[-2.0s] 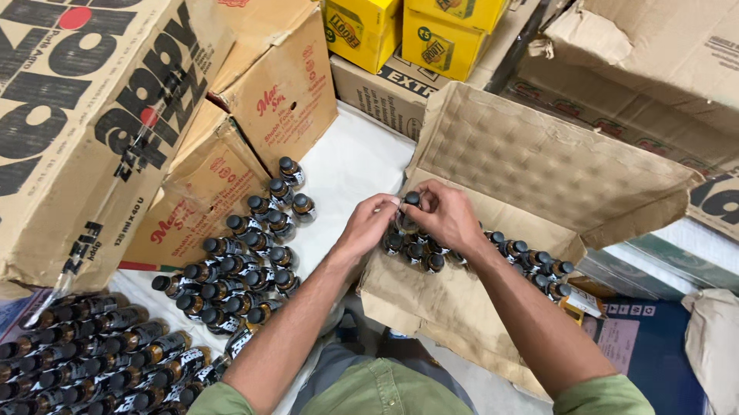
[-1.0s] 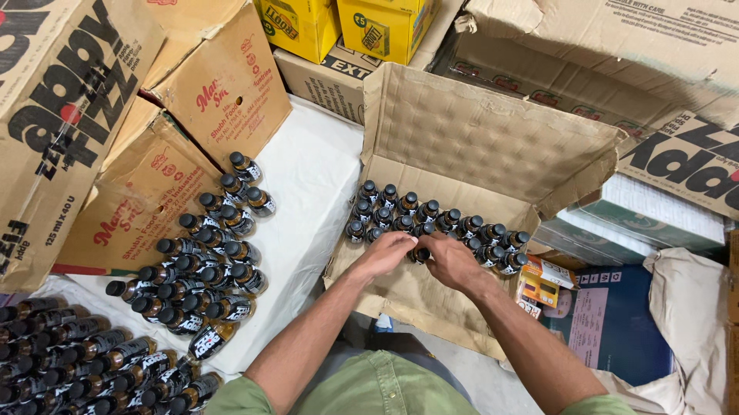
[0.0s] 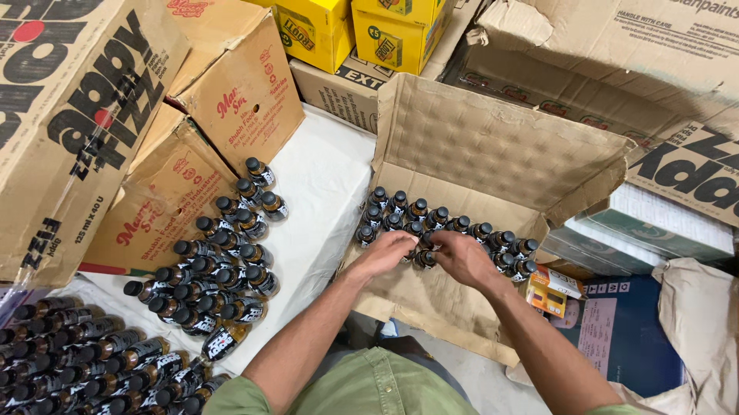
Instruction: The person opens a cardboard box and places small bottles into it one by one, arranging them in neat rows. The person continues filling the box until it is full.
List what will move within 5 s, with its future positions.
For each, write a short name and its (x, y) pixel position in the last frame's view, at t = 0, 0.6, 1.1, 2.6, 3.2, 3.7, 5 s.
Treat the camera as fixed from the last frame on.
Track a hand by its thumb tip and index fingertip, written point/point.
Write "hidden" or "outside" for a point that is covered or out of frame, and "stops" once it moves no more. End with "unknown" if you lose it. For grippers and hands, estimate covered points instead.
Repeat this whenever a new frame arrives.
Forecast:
small black-capped drink bottle: (274, 206) (274, 206) (274, 206) (455, 263) (451, 266) (450, 268) hidden
left hand: (417, 244)/(419, 243) (311, 217)/(306, 201) (222, 203)/(225, 197) (427, 215)/(440, 213) (433, 227)/(458, 244) (434, 230)/(460, 250) (305, 207)/(302, 196)
right hand: (434, 257)/(430, 241) (345, 228)/(338, 218) (267, 203)/(257, 182) (460, 264)/(462, 246) (456, 270)/(453, 254) (456, 271)/(452, 258) (331, 207)/(325, 191)

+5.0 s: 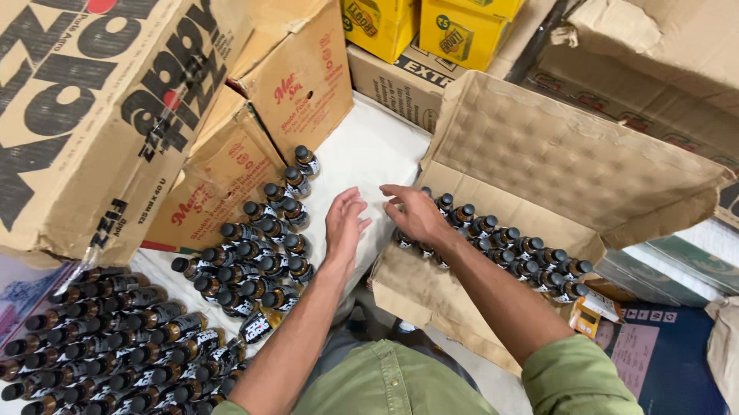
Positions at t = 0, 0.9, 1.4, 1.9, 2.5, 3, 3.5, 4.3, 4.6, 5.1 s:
small black-capped drink bottle: (306, 161) (315, 176) (386, 196) (505, 252) (521, 284) (513, 283) stops
left hand: (362, 204)/(358, 191) (269, 137)/(291, 146) (377, 180)/(380, 175) (496, 250)/(500, 246) (549, 272)/(529, 282) (534, 267)/(528, 279) (526, 261)/(514, 253) (318, 294)/(316, 275) (284, 292)/(282, 272) (293, 280)/(301, 264)
right hand: (387, 205)/(381, 187) (305, 177)/(300, 155) (386, 190)/(387, 176) (524, 254)/(529, 237) (544, 296)/(543, 279) (531, 296)/(531, 277) (552, 272)/(556, 248) (337, 282)/(329, 255) (291, 285)/(286, 257) (304, 276)/(298, 254)

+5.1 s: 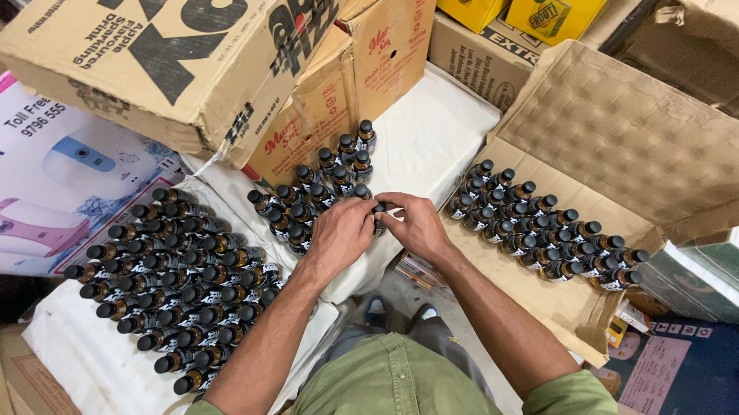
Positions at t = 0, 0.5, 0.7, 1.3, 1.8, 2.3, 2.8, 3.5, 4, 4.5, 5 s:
small black-capped drink bottle: (378, 217) (482, 229) (543, 247) (592, 284) (584, 285) stops
small black-capped drink bottle: (345, 242) (345, 242) (345, 242) (345, 242) (345, 242) (345, 242) (345, 242) (345, 242) (337, 243) (380, 227) (523, 230)
left hand: (371, 216)/(377, 205) (486, 238)/(495, 219) (546, 265)/(559, 243) (618, 270)/(604, 279) (617, 261)/(603, 274) (629, 279)/(618, 276) (548, 251)/(549, 241) (351, 261)/(355, 251) (337, 264)/(327, 238) (377, 239)/(376, 221) (531, 235)/(535, 220)
right hand: (379, 215)/(374, 196) (503, 229)/(503, 206) (579, 250)/(577, 227) (625, 296)/(620, 277) (618, 296)/(612, 278) (625, 291)/(623, 272) (572, 261)/(563, 241) (393, 249)/(378, 232) (341, 248)/(329, 224) (391, 231)/(383, 207) (555, 234)/(553, 210)

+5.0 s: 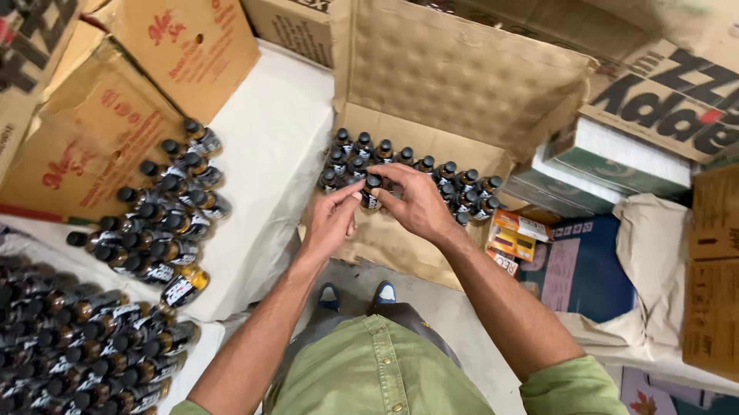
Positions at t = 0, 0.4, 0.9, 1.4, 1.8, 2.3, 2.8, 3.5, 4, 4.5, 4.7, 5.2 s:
small black-capped drink bottle: (372, 191) (467, 200) (493, 220) (479, 229) stops
small black-capped drink bottle: (209, 203) (209, 203) (209, 203) (209, 203) (209, 203) (209, 203) (209, 203) (209, 203) (208, 201) (254, 190) (284, 190) (321, 198)
left hand: (357, 198)/(363, 181) (470, 197)/(476, 188) (506, 213)/(499, 211) (489, 246)/(483, 223) (486, 247)/(480, 224) (483, 222)/(486, 209) (381, 207)/(385, 191) (185, 217)/(183, 204) (165, 208)/(171, 193) (215, 190)/(224, 185) (252, 187)/(259, 179) (300, 191)/(308, 197)
right hand: (375, 191)/(368, 168) (484, 202)/(485, 179) (516, 221)/(512, 200) (501, 230)/(495, 212) (503, 233)/(496, 211) (513, 213)/(502, 191) (407, 209)/(393, 192) (221, 213)/(212, 191) (187, 205)/(180, 188) (232, 193)/(228, 175) (259, 190)/(258, 172) (310, 198)/(305, 180)

